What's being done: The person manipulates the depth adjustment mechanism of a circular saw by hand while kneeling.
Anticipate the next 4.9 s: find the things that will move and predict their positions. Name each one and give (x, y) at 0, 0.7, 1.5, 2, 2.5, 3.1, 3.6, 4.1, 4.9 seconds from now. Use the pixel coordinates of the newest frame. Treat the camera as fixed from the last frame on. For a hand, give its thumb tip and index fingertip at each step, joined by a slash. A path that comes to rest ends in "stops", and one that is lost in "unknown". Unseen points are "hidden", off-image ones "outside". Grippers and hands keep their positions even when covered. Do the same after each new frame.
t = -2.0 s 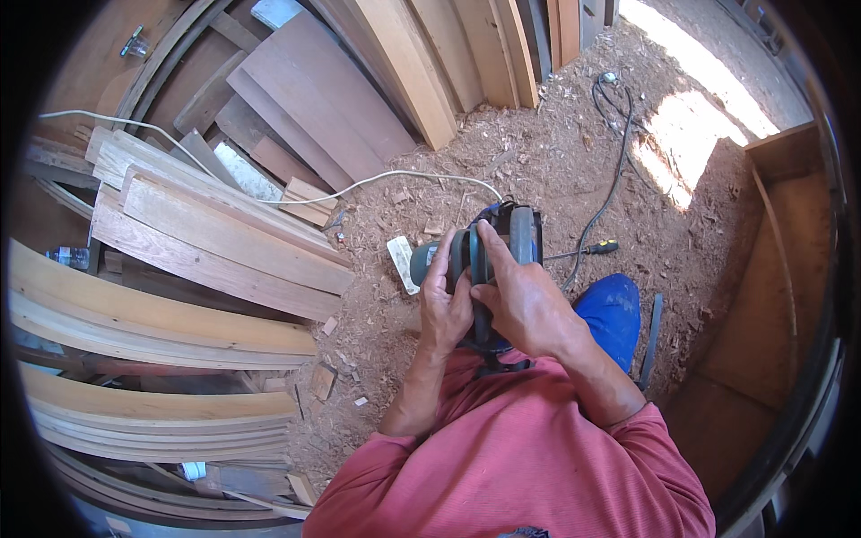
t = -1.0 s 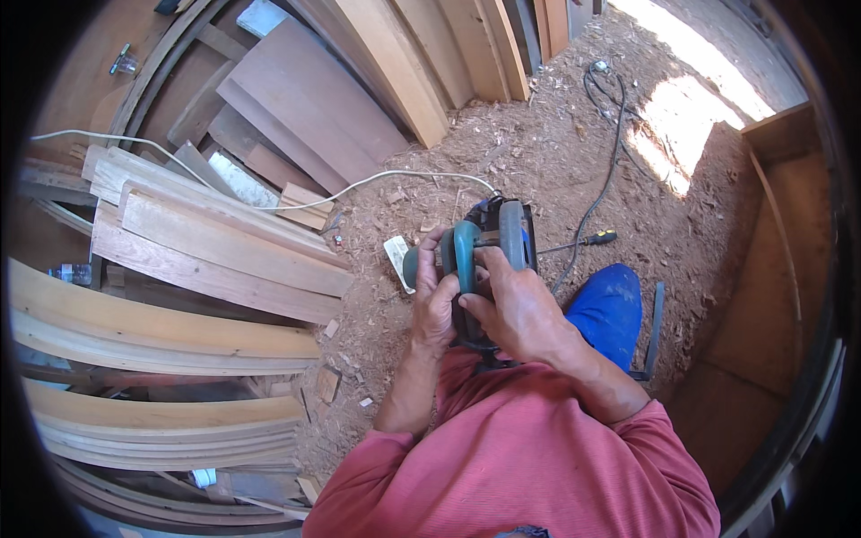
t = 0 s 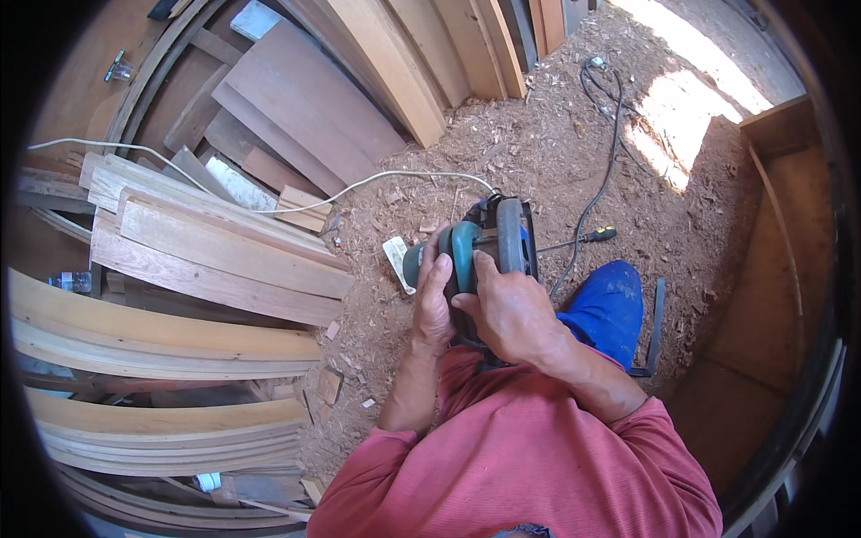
circular saw with grey blade guard: (494, 252) (471, 295) (468, 287) (469, 283) (487, 247) (504, 242) (474, 270) (474, 263) (455, 271)
teal plastic saw handle cover: (463, 264) (424, 299) (418, 297) (421, 294) (456, 258) (470, 255) (489, 248) (615, 196) (589, 266)
left hand: (445, 257)/(445, 224) (425, 292)/(414, 236) (431, 293)/(415, 243) (400, 271)/(419, 249) (418, 250)/(443, 227) (439, 249)/(459, 223) (436, 253)/(441, 230) (421, 248)/(413, 242) (405, 266)/(403, 262)
right hand: (463, 305)/(483, 257) (447, 251)/(432, 228) (431, 259)/(428, 245) (433, 254)/(429, 238) (459, 317)/(479, 249) (469, 286)/(492, 220) (479, 270)/(501, 209) (598, 211)/(617, 192) (550, 269)/(561, 254)

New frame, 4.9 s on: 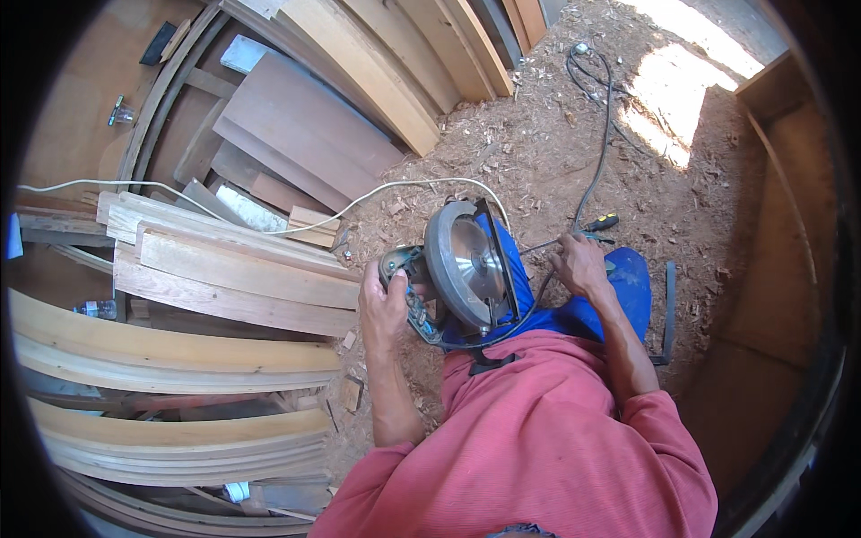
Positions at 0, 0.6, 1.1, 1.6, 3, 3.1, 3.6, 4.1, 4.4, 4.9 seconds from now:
circular saw with grey blade guard: (451, 272) (448, 275) (453, 261) (471, 252) (491, 254) (490, 254) (490, 251) (489, 252) (488, 251) (490, 244)
teal plastic saw handle cover: (592, 256) (574, 251) stops
left hand: (401, 270)/(401, 267) (408, 265)/(403, 262) (407, 270)/(397, 270) (432, 248)/(420, 243) (452, 245)/(444, 216) (449, 245)/(440, 221) (449, 245)/(439, 221) (446, 246)/(433, 224) (445, 249)/(435, 228) (466, 277)/(478, 256)
right hand: (553, 262)/(564, 247) (454, 258)/(450, 236) (426, 332)/(430, 276) (438, 296)/(448, 243) (435, 275)/(453, 243) (437, 273)/(457, 239) (436, 266)/(450, 257) (434, 276)/(453, 243) (428, 268)/(439, 255) (477, 282)/(477, 275)

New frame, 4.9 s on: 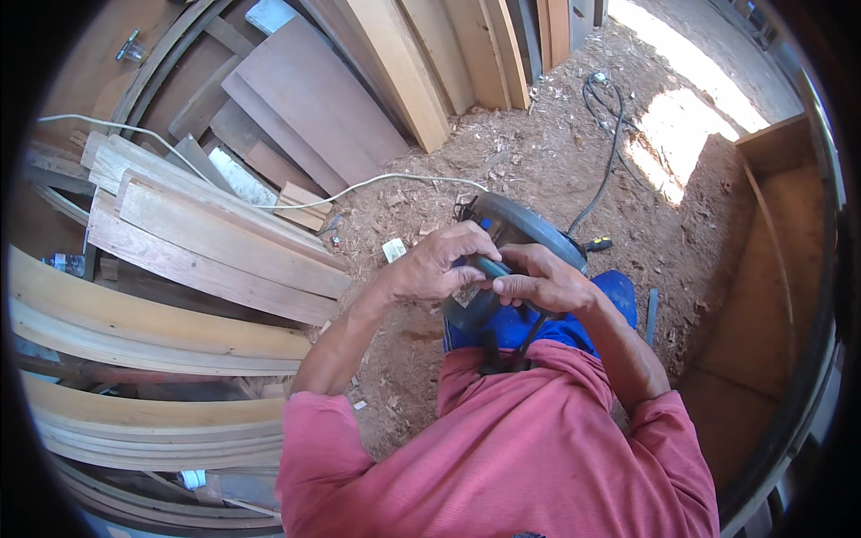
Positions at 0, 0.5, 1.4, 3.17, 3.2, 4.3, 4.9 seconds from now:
circular saw with grey blade guard: (506, 249) (511, 250) (503, 251) (501, 243) (502, 245) (464, 283) (466, 268)
left hand: (476, 279)/(493, 259) (475, 278)/(498, 259) (465, 281)/(484, 265) (483, 243)/(494, 232) (482, 245)/(492, 233) (428, 332)/(407, 320) (416, 288)/(405, 282)
right hand: (492, 285)/(487, 278) (493, 286)/(488, 275) (489, 304)/(498, 262) (503, 272)/(509, 243) (501, 274)/(507, 245) (452, 370)/(439, 331) (478, 343)/(468, 303)

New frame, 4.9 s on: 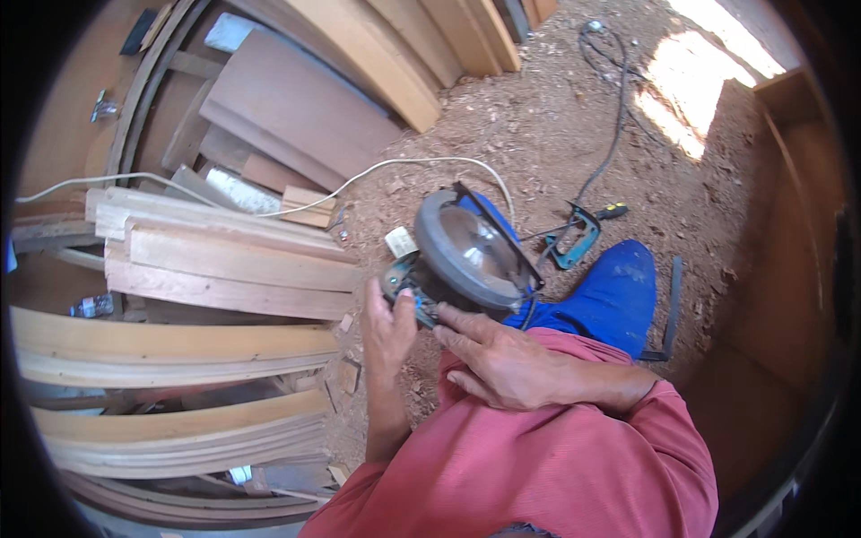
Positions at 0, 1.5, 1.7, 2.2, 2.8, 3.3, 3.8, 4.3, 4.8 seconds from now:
teal plastic saw handle cover: (581, 242) (614, 208) (595, 224) (622, 235) (448, 320) (409, 286) (406, 287) (409, 281) (408, 275)
left hand: (406, 291)/(397, 284) (408, 279)/(398, 277) (409, 274)/(397, 273) (409, 265)/(399, 258) (417, 267)/(402, 258) (422, 271)/(402, 264) (423, 270)/(404, 265) stops
right hand: (463, 349)/(448, 310) (614, 179)/(622, 177) (585, 207)/(583, 191) (614, 203)/(604, 188) (464, 295)/(452, 261) (420, 288)/(424, 256) (428, 303)/(428, 263) (434, 306)/(435, 268) (436, 301)/(434, 261)

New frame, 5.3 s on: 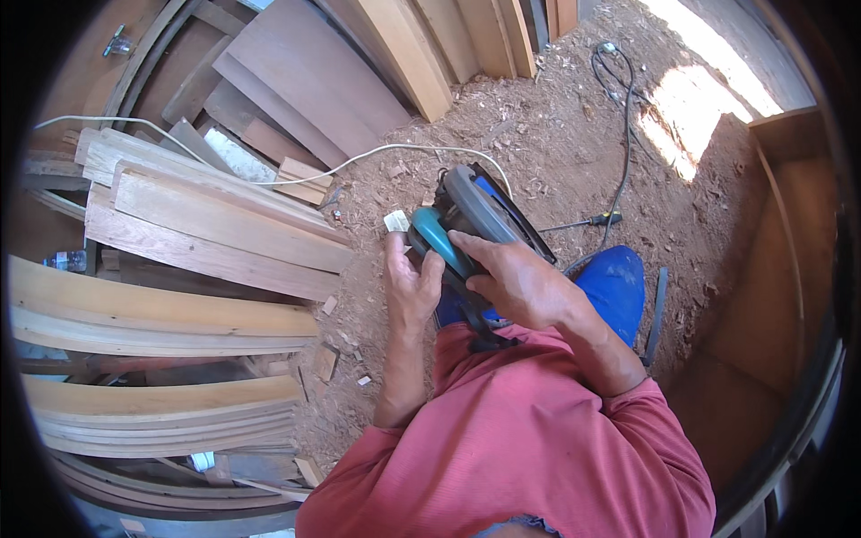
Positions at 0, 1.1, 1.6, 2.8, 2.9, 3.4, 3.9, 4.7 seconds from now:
teal plastic saw handle cover: (443, 245) (442, 259) (425, 267) (433, 268) stops
left hand: (435, 251)/(422, 239) (429, 252)/(400, 210) (407, 256)/(381, 216) (418, 256)/(395, 215) (419, 255)/(395, 214) (422, 262)/(384, 216) (424, 261)/(384, 216) (417, 267)/(397, 217)
right hand: (475, 285)/(458, 232) (508, 299)/(495, 263) (485, 282)/(476, 282) (479, 301)/(487, 296) (474, 324)/(492, 287) (462, 318)/(476, 291) (470, 314)/(478, 276) (476, 317)/(481, 283)

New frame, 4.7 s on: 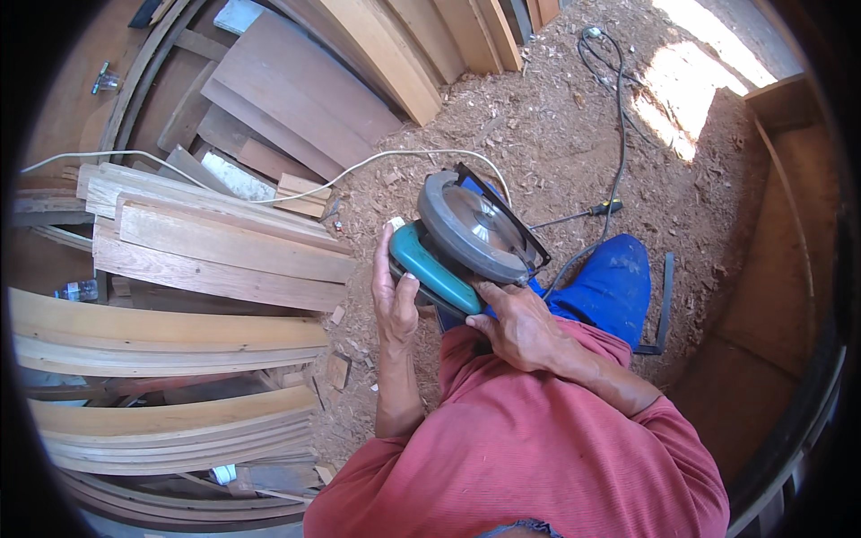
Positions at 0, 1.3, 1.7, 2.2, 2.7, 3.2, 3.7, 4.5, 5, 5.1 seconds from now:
teal plastic saw handle cover: (430, 272) (435, 259) (431, 246) (427, 254) (429, 252) (412, 259) (426, 272) stops
left hand: (411, 275)/(389, 227) (422, 269)/(405, 224) (428, 262)/(406, 217) (425, 271)/(403, 221) (426, 268)/(398, 224) (429, 255)/(438, 248) (425, 250)/(422, 237) (424, 253)/(425, 235) (417, 244)/(418, 232) (420, 242)/(421, 231)
right hand: (472, 320)/(476, 285) (475, 317)/(475, 270) (465, 290)/(457, 240) (463, 299)/(454, 251) (465, 295)/(457, 249) (461, 306)/(446, 268) (489, 318)/(482, 277) (472, 321)/(465, 277) (470, 317)/(460, 271) (471, 315)/(461, 270)

